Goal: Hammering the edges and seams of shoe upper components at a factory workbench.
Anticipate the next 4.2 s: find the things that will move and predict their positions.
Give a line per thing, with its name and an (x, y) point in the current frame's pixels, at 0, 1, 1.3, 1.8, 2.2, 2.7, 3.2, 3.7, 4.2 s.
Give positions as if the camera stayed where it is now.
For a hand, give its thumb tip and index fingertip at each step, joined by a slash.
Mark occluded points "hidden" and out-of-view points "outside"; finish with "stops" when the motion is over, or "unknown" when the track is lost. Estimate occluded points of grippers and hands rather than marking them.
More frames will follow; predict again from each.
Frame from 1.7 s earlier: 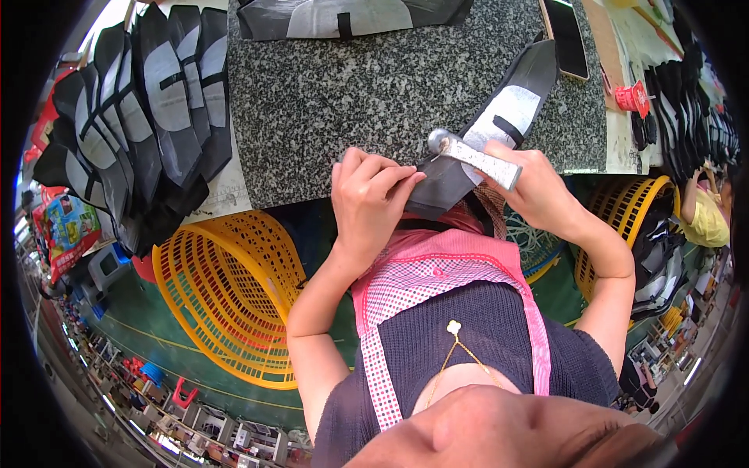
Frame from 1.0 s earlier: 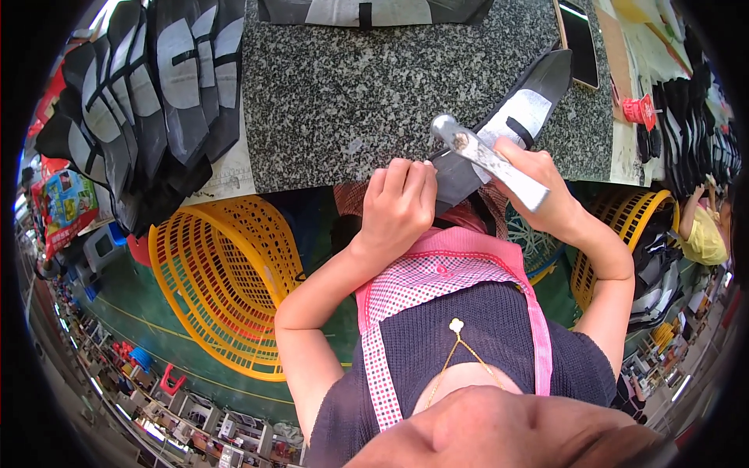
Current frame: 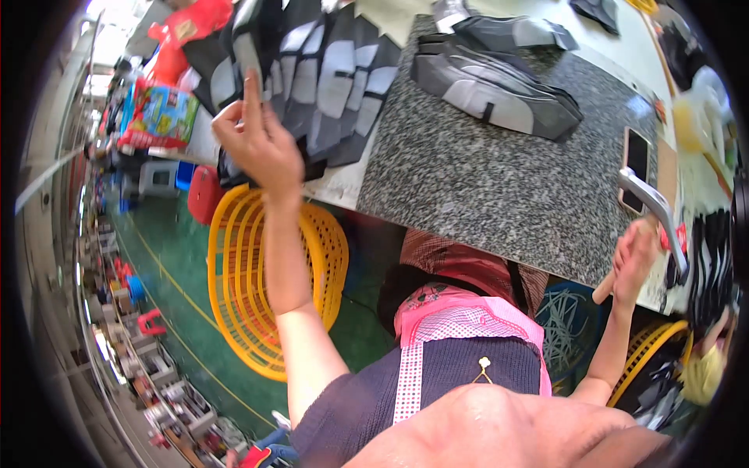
metal hammer with wooden handle: (644, 216) (549, 91) (554, 90) (593, 244) (576, 258) (597, 244) (568, 254) (579, 250) (547, 262)
black and grey shoe upper: (249, 56) (271, 55) stops
black and grey shoe upper: (491, 103) (498, 95) (356, 118) (497, 245) (494, 248) (496, 247) (504, 250) (497, 252) (492, 256)
left hand: (271, 103)/(263, 73) (476, 105)/(473, 89) (335, 125)/(329, 109) (538, 232)/(547, 217) (543, 225)/(548, 217) (530, 230)/(542, 227) (529, 240)/(538, 231) (520, 242)/(527, 236) (508, 243)/(512, 236)
right hand: (648, 228)/(626, 232) (544, 95)/(551, 112) (555, 98)/(559, 117) (589, 249)/(579, 234) (573, 264)/(570, 263) (585, 254)/(586, 260) (575, 260)/(579, 260) (570, 261)/(575, 257) (551, 269)/(561, 267)

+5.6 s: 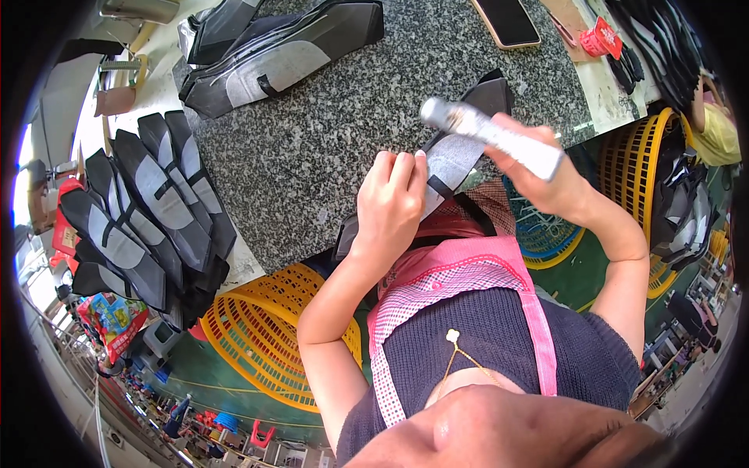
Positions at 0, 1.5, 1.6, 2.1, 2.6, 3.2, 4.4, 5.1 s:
metal hammer with wooden handle: (494, 138) (427, 210) (428, 188) (469, 149) (445, 185) (437, 197) (431, 190) (459, 99)
black and grey shoe upper: (438, 175) (429, 185) (427, 192) (442, 157) (453, 143) (445, 151) (437, 154) (424, 154)
left hand: (416, 179)/(420, 159) (381, 217)/(378, 211) (381, 218)/(376, 214) (407, 190)/(401, 186) (402, 199)/(399, 187) (388, 210)/(383, 198) (387, 224)/(378, 214) (406, 206)/(409, 175)
right hand: (484, 154)/(493, 146) (440, 212)/(453, 196) (435, 203)/(450, 187) (469, 170)/(462, 157) (464, 184)/(466, 173) (451, 198)/(459, 188) (429, 205)/(436, 189) (468, 134)/(468, 135)

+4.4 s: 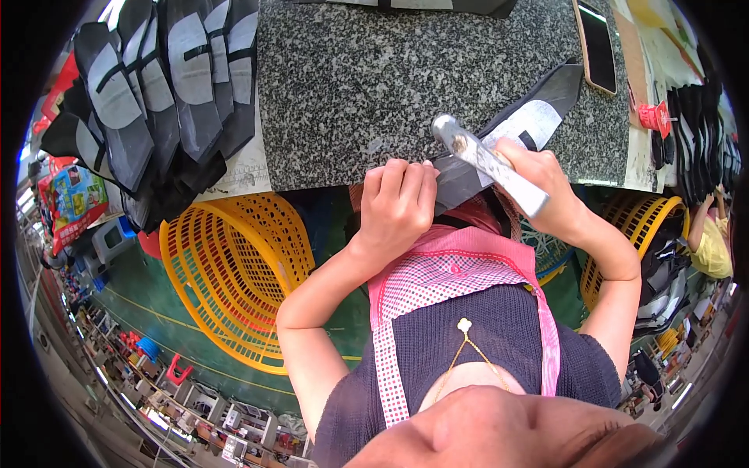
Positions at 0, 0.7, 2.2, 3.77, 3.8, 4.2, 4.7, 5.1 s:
metal hammer with wooden handle: (491, 165) (552, 100) outside (576, 136) (581, 129) (549, 149) (554, 143) (560, 142)
black and grey shoe upper: (515, 135) (509, 129) (107, 91) stops
black and grey shoe upper: (392, 4) (392, 4) outside (459, 170) (457, 170) (457, 174) (463, 171) (459, 178)
left hand: (428, 182)/(425, 168) (458, 170)/(477, 142) (442, 21)/(428, 2) (495, 132)/(505, 124) (492, 134)/(505, 125) (488, 134)/(502, 125) (481, 151)/(497, 135) (478, 154)/(485, 144)
right hand: (486, 178)/(496, 167) (550, 131)/(541, 133) outside (574, 155)/(564, 153) (580, 147)/(567, 145) (553, 160)/(552, 158) stops

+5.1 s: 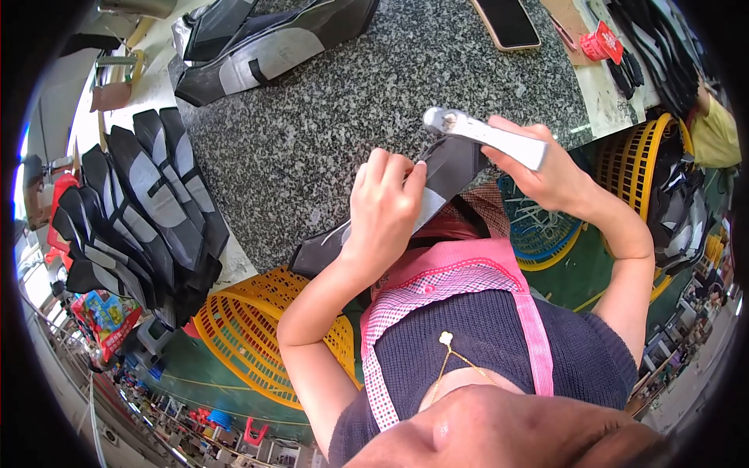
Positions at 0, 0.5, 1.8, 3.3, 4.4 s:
metal hammer with wooden handle: (488, 137) (461, 180) (494, 141) (441, 178) (457, 164)
black and grey shoe upper: (404, 213) (407, 222) (435, 179) (433, 190) (455, 148)
left hand: (416, 181)/(419, 170) (410, 196)/(408, 189) (412, 178)/(420, 156) (387, 205)/(386, 193) (398, 189)/(396, 178)
right hand: (482, 159)/(490, 153) (474, 188)/(484, 178) (492, 149)/(502, 144) (451, 191)/(457, 179) (469, 176)/(468, 159)

